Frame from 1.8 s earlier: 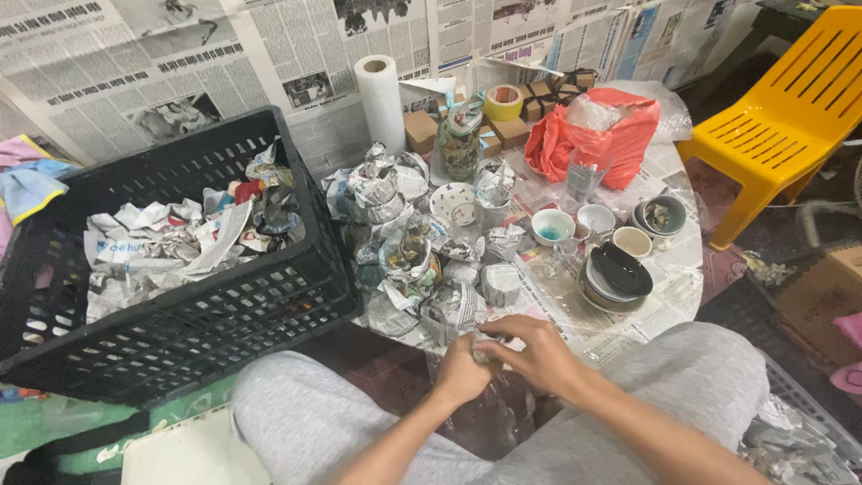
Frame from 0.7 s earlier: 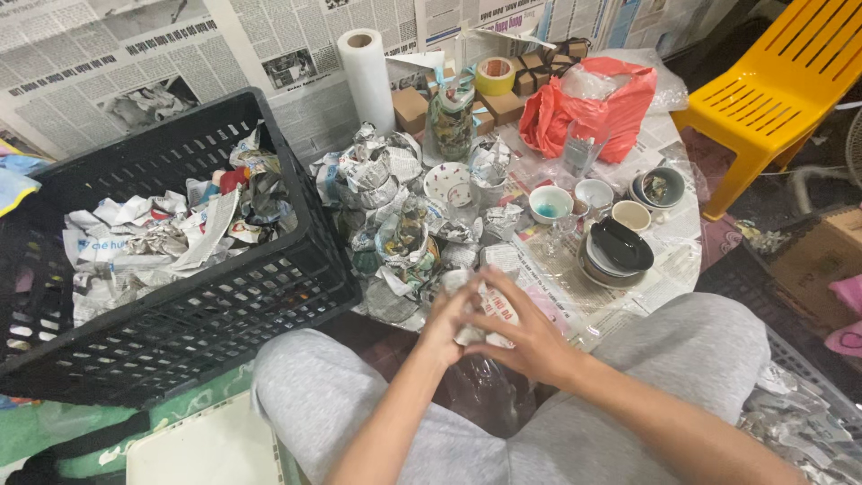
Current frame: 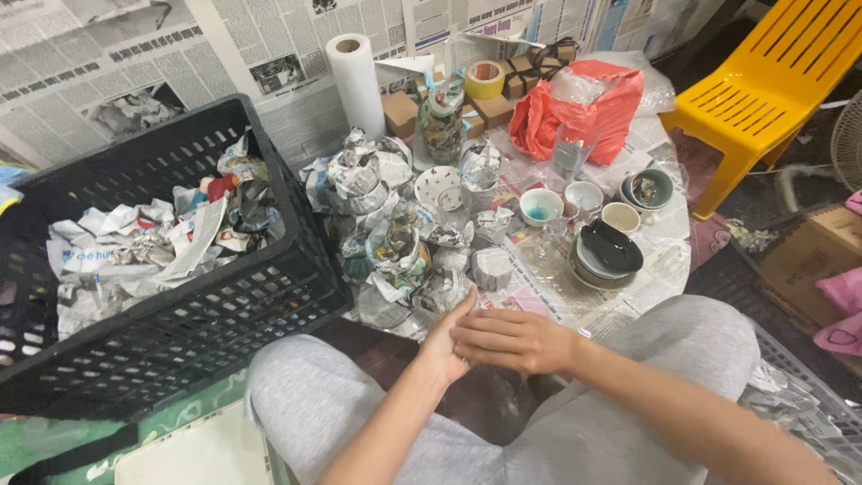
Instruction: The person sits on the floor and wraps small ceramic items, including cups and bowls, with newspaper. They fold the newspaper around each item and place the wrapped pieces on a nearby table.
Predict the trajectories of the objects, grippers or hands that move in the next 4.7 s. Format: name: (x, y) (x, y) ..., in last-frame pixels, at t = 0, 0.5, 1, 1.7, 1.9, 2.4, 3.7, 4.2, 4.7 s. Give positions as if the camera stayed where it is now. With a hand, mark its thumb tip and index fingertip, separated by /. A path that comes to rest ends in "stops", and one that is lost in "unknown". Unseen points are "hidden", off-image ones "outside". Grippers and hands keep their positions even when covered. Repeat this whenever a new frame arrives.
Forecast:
small newspaper-wrapped item: (477, 318) (490, 255) (485, 229) (485, 222) (486, 222) (489, 230) (488, 215) (514, 182) (495, 142)
left hand: (467, 293)/(481, 316) (491, 207)/(493, 231) (495, 233)/(481, 214) (485, 232)/(489, 217) (488, 236)/(493, 222) (489, 242)/(495, 223) (461, 194)/(490, 205) (475, 195)/(504, 219) (539, 258)/(547, 259)
right hand: (493, 358)/(462, 344) (503, 261)/(486, 250) (493, 244)/(491, 179) (484, 226)/(487, 210) (484, 226)/(491, 208) (488, 229)/(491, 216) (512, 203)/(507, 209) (545, 164)/(542, 171) (504, 153)/(514, 145)

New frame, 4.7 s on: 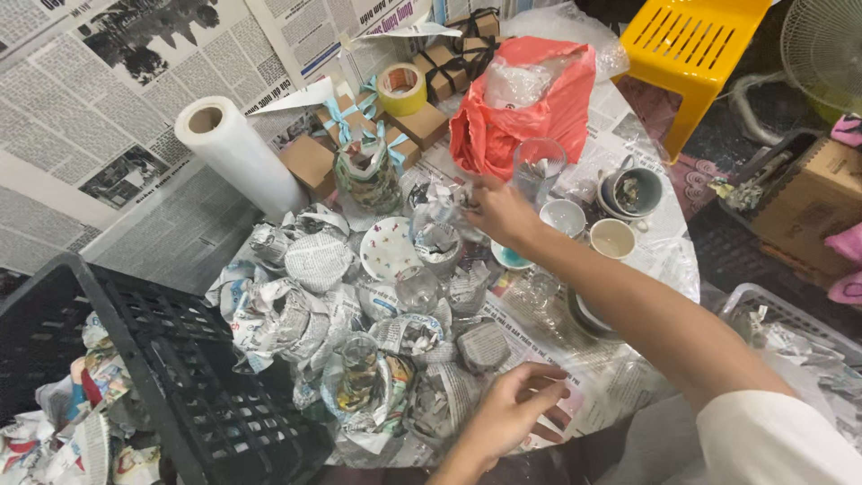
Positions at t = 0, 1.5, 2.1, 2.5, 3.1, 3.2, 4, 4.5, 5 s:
small newspaper-wrapped item: (451, 202) (461, 206) (443, 198) (453, 227) stops
newspaper sheet with blue and red headlines: (535, 175) (535, 175) (535, 175) (535, 175) (535, 175) (535, 175) (528, 186) (521, 191) (506, 429)
left hand: (557, 391)/(563, 377) (462, 231)/(455, 178) (424, 211)/(424, 185) (503, 429)/(509, 406) (477, 454)/(478, 421) (479, 451)/(480, 417) (484, 426)/(486, 392) (495, 425)/(493, 384) outside/(492, 424)
right hand: (467, 218)/(476, 203) (473, 227)/(466, 210) (479, 230)/(464, 211) (514, 358)/(497, 325) (540, 409)/(519, 361) (541, 398)/(520, 354) (540, 215)/(539, 188) (555, 229)/(552, 206) outside

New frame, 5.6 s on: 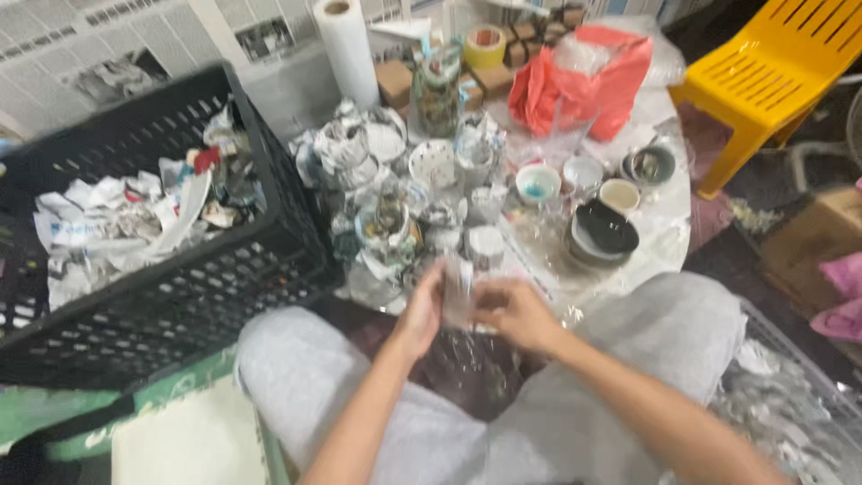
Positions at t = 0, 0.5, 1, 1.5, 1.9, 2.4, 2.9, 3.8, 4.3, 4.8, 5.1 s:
newspaper sheet with blue and red headlines: (458, 292) (450, 289) (457, 278) (458, 281) (455, 298) (449, 304) (449, 290) (482, 277) (459, 285) (495, 299) (501, 349)
left hand: (438, 269)/(462, 277) (467, 329)/(462, 300) (423, 299)/(429, 278) (402, 286)/(431, 275) (424, 288)/(431, 286) (456, 307)/(448, 285) (436, 295)/(439, 282) (400, 277)/(398, 274) (405, 281)/(385, 252) (436, 329)/(431, 327) (448, 424)/(448, 422)
right hand: (470, 319)/(468, 302) (463, 319)/(483, 317) (492, 295)/(508, 255) (522, 314)/(505, 307) (515, 333)/(490, 322) (452, 349)/(471, 278) (485, 307)/(477, 297) (560, 273)/(552, 261) (520, 317)/(525, 259) (554, 320)/(557, 276) (549, 319)/(559, 291)

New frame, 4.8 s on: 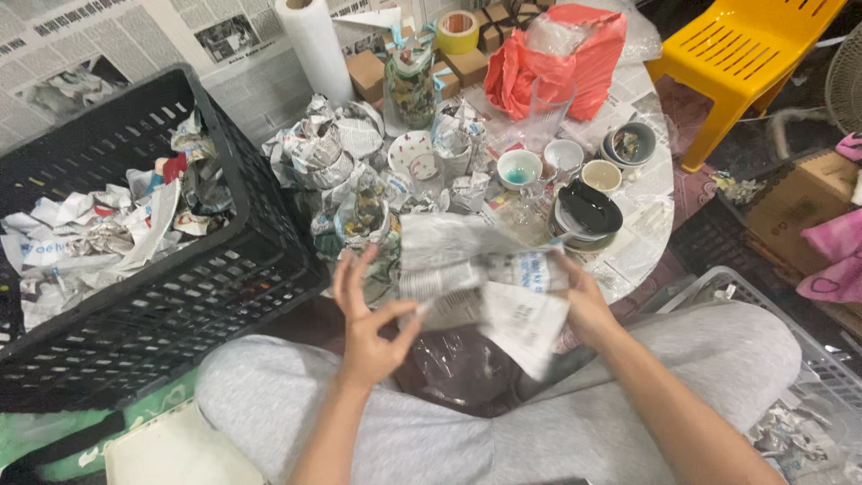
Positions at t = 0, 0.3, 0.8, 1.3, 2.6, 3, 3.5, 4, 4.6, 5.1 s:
newspaper sheet with blue and red headlines: (482, 279) (490, 330) (501, 312) (495, 298) (463, 246) (493, 241) (486, 260) (477, 268) (484, 281) (473, 293)
tall clear glass: (545, 113) (545, 113) (545, 113) (545, 113) (545, 113) (551, 104) (566, 85) (520, 178) (471, 294) (463, 299)
left hand: (420, 317)/(414, 315) (439, 412)/(439, 410) (487, 341)/(507, 276) (465, 243)/(464, 238) (438, 260)/(432, 223) (473, 250)/(470, 228) (443, 262)/(441, 222) (423, 277)/(410, 223) (414, 275)/(433, 270) (467, 329)/(449, 280)
right hand: (543, 296)/(544, 251) (538, 294)/(547, 265) (533, 276)/(535, 229) (520, 287)/(528, 228) (527, 166)/(538, 117) (534, 122)/(551, 97) (555, 99)/(577, 95) (562, 170)/(570, 159) (485, 277)/(489, 269) (474, 283)/(477, 277)

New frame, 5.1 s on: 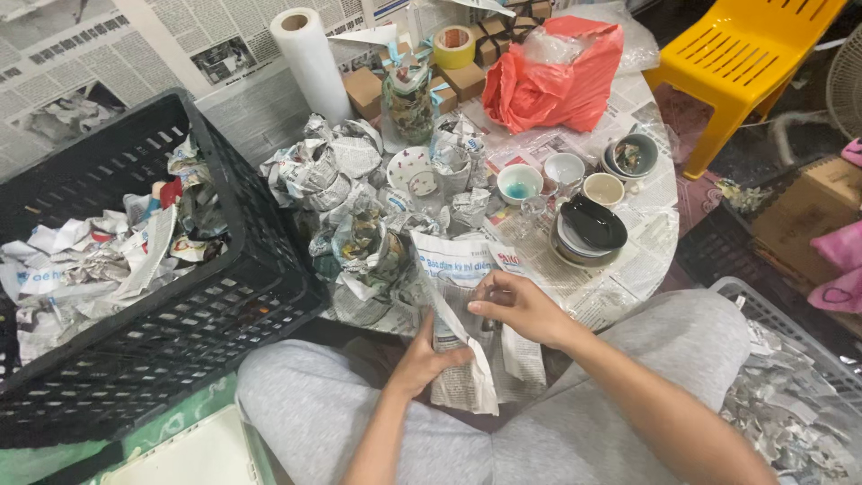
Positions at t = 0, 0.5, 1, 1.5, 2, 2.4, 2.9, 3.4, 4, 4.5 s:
newspaper sheet with blue and red headlines: (474, 317) (461, 323) (447, 314) (473, 326) (472, 317) (446, 322) (443, 347) (435, 362) (436, 360) (436, 344)
tall clear glass: (465, 323) (450, 333) (436, 340) (448, 341) (445, 336) (431, 330) (432, 340) (429, 355) (428, 353) (430, 338)
left hand: (469, 355)/(450, 302) (445, 362)/(433, 304) (415, 319)/(422, 293) (451, 345)/(430, 287) (424, 309)/(435, 294) (444, 351)/(435, 295) (437, 371)/(437, 314) (447, 363)/(436, 302) (453, 363)/(438, 309) (453, 371)/(437, 303)
right hand: (475, 309)/(478, 301) (463, 322)/(466, 310) (452, 322)/(455, 310) (457, 313)/(459, 302) (461, 308)/(463, 301) (451, 312)/(456, 275) (440, 276)/(404, 248) (446, 323)/(440, 311) (412, 317)/(426, 311) (446, 295)/(448, 277)

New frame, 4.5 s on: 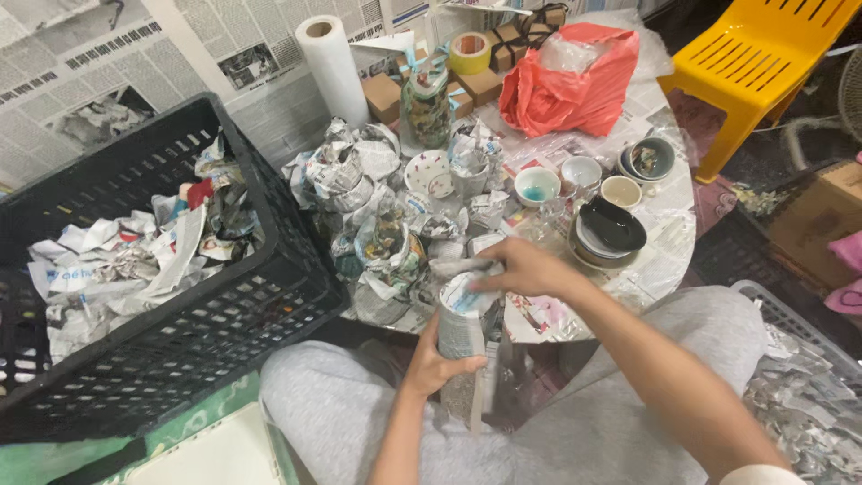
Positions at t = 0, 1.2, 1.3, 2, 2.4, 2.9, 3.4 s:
newspaper sheet with blue and red headlines: (466, 337) (484, 333) (490, 330) (495, 351) (482, 357) (474, 350) (469, 369)
tall clear glass: (462, 330) (483, 324) (488, 322) (469, 313) (463, 322) (466, 321) (473, 332)
left hand: (483, 363)/(465, 297) (499, 364)/(474, 286) (505, 353)/(478, 281) (492, 333)/(446, 276) (484, 339)/(442, 281) (491, 338)/(443, 285) (492, 345)/(465, 293)
right hand: (476, 289)/(477, 271) (501, 312)/(503, 281) (498, 311)/(513, 286) (515, 313)/(499, 298) (488, 352)/(477, 316) (475, 338)/(501, 297) (482, 371)/(486, 327)

